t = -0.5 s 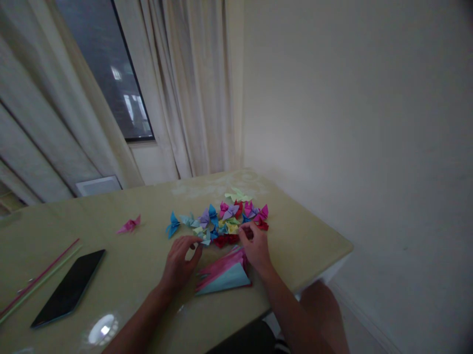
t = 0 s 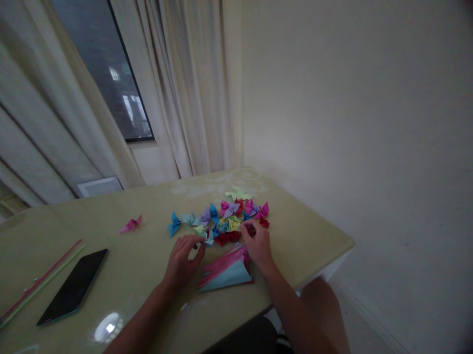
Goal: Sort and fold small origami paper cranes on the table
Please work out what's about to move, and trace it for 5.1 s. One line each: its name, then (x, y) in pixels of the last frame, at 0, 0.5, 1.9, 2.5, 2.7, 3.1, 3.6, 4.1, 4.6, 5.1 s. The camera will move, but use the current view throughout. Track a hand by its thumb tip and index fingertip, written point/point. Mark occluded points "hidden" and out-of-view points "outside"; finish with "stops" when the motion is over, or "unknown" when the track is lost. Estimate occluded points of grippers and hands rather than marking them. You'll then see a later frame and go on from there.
light blue paper crane: (209, 238) (212, 239) (267, 194) (266, 202) stops
pink paper crane: (132, 225) (132, 225) (150, 224) (188, 215) (213, 231) (213, 228) (211, 226) (207, 229) (177, 223) (184, 224)
left hand: (203, 244)/(205, 242) (207, 246)/(208, 239) (151, 224)/(146, 228) (185, 219)/(180, 213) (210, 234)/(209, 231) (206, 236)/(204, 231) (208, 236)/(211, 226) (208, 236)/(209, 230) (180, 223)/(178, 222) (189, 228)/(182, 218)
right hand: (242, 225)/(241, 227) (232, 224)/(230, 224) (270, 191)/(268, 193) (243, 207)/(241, 199) (216, 237)/(212, 227) (221, 230)/(217, 227) (219, 236)/(211, 227) (219, 236)/(212, 232) (233, 217)/(227, 214) (235, 215)/(229, 212)

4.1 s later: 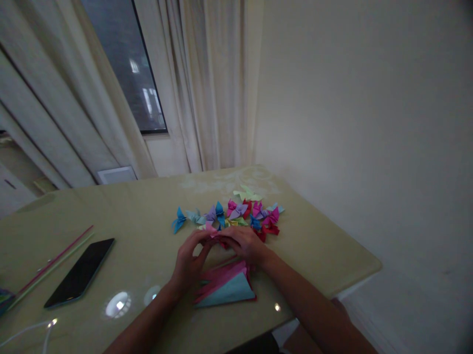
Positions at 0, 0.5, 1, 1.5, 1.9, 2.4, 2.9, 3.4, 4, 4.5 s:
pink paper crane: (211, 231) (181, 220) (188, 222) (184, 230) stops
stack of pink and blue folded papers: (228, 284) (228, 284) (228, 284) (234, 277) (236, 269) (239, 270) (241, 268) (243, 270) (242, 271) (236, 253)
left hand: (211, 239)/(213, 232) (184, 221)/(183, 219) (193, 227)/(187, 215) (227, 268)/(229, 249) (240, 278)/(234, 263) (240, 280)/(239, 273) (237, 280)/(238, 263) (238, 282)/(241, 263) (239, 283)/(237, 272) (230, 254)/(231, 251)
right hand: (223, 240)/(216, 235) (240, 220)/(234, 217) (242, 218)/(236, 215) (248, 213)/(243, 210) (256, 208)/(253, 206) stops

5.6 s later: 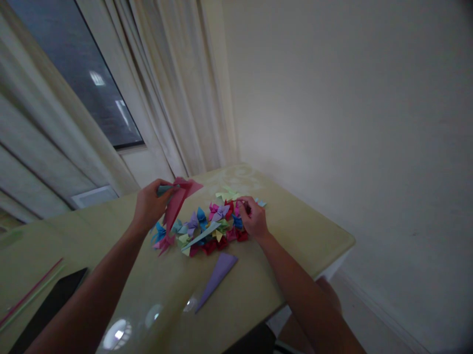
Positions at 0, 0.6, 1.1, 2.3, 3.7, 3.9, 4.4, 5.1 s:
stack of pink and blue folded papers: (178, 196) (192, 192) (222, 193) hidden hidden hidden hidden hidden
pile of colorful origami: (211, 227) (211, 227) (211, 227) (208, 229) (201, 230) (197, 228) (197, 225) (207, 225)
left hand: (179, 187)/(174, 188) (192, 185)/(188, 186) (226, 178)/(221, 179) (215, 215)/(206, 191) (197, 254)/(189, 231) (200, 257)/(190, 232) (196, 263)/(182, 235) (208, 260)/(198, 232)
right hand: (239, 203)/(236, 202) (239, 202)/(237, 201) (253, 195)/(251, 195) unknown

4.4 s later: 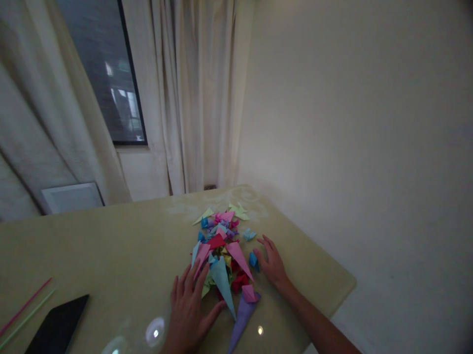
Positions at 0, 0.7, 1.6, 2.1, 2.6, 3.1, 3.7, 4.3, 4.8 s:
pile of colorful origami: (222, 255) (221, 253) (228, 249) (225, 258) (217, 253) (217, 261) (209, 257) (211, 256) (220, 257)
light green paper pinwheel: (236, 211) hidden hidden (251, 243) (230, 251) (231, 252) (224, 250) (235, 262) (248, 296)
left hand: (218, 297)/(208, 265) (222, 292)/(218, 261) (211, 239)/(199, 219) (212, 288)/(191, 266) (230, 268)/(222, 242) (208, 294)/(198, 268) (216, 297)/(217, 268) (219, 262)/(209, 236) (196, 256)/(184, 232)
right hand: (255, 250)/(256, 241) (224, 210)/(221, 212) (218, 227)/(210, 221) (250, 249)/(249, 233) (228, 252)/(223, 242) (229, 228)/(228, 221) (206, 222)/(208, 226) (211, 243)/(206, 239) (230, 229)/(225, 220)

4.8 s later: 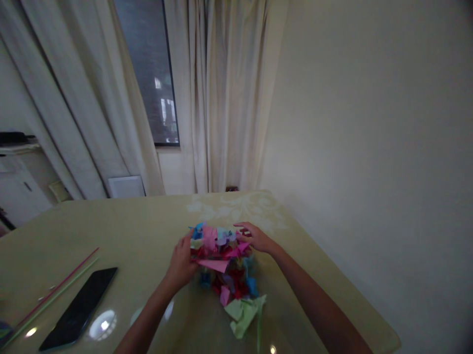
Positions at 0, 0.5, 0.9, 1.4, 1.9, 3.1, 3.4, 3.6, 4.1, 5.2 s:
pile of colorful origami: (224, 263) (217, 262) (218, 258) (217, 251) (216, 252) (215, 254) (216, 257) (219, 258) (218, 264) (219, 241)
light green paper pinwheel: (246, 313) (247, 315) (244, 264) (227, 243) (239, 252) (235, 245) (235, 245) hidden hidden hidden
left hand: (201, 256)/(194, 230) (241, 333)/(248, 306) (203, 274)/(193, 242) (215, 243)/(216, 221) (195, 253)/(192, 241) (197, 262)/(180, 248) (213, 253)/(198, 233) (213, 236)/(205, 220) (212, 244)/(206, 222) (211, 239)/(207, 212)
right hand: (237, 235)/(234, 226) (250, 347)/(242, 311) (236, 271)/(242, 237) (222, 234)/(224, 224) (232, 231)/(238, 221) (212, 216)/(213, 217) (205, 222)/(205, 229) (209, 221)/(209, 223) (227, 228)/(223, 227) (226, 222)/(225, 215)

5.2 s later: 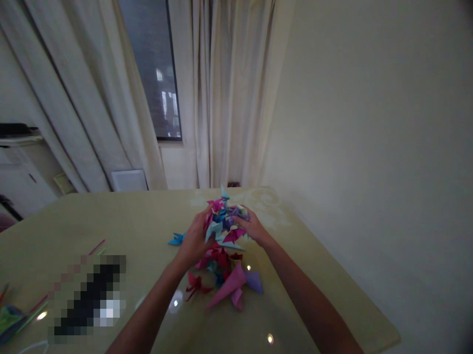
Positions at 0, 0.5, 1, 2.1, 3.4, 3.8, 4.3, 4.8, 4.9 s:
pile of colorful origami: (224, 236) (217, 259) (209, 251) (183, 260) stops
light green paper pinwheel: hidden hidden (233, 238) (232, 248) (235, 251) (232, 257) (228, 259) (232, 266) (234, 263)
left hand: (216, 234)/(212, 207) (212, 280)/(200, 247) (198, 250)/(194, 231) (238, 282)/(246, 273) (235, 265)/(219, 243) (231, 266)/(225, 262) (229, 267)/(228, 267) (235, 271)/(231, 273) (238, 272)/(233, 272)
right hand: (231, 218)/(229, 211) (234, 264)/(236, 240) (231, 236)/(231, 224) (234, 249)/(232, 236) (246, 248)/(243, 249) (249, 249)/(245, 251) (239, 260)/(241, 254) (234, 269)/(234, 264) (234, 267)/(234, 263)

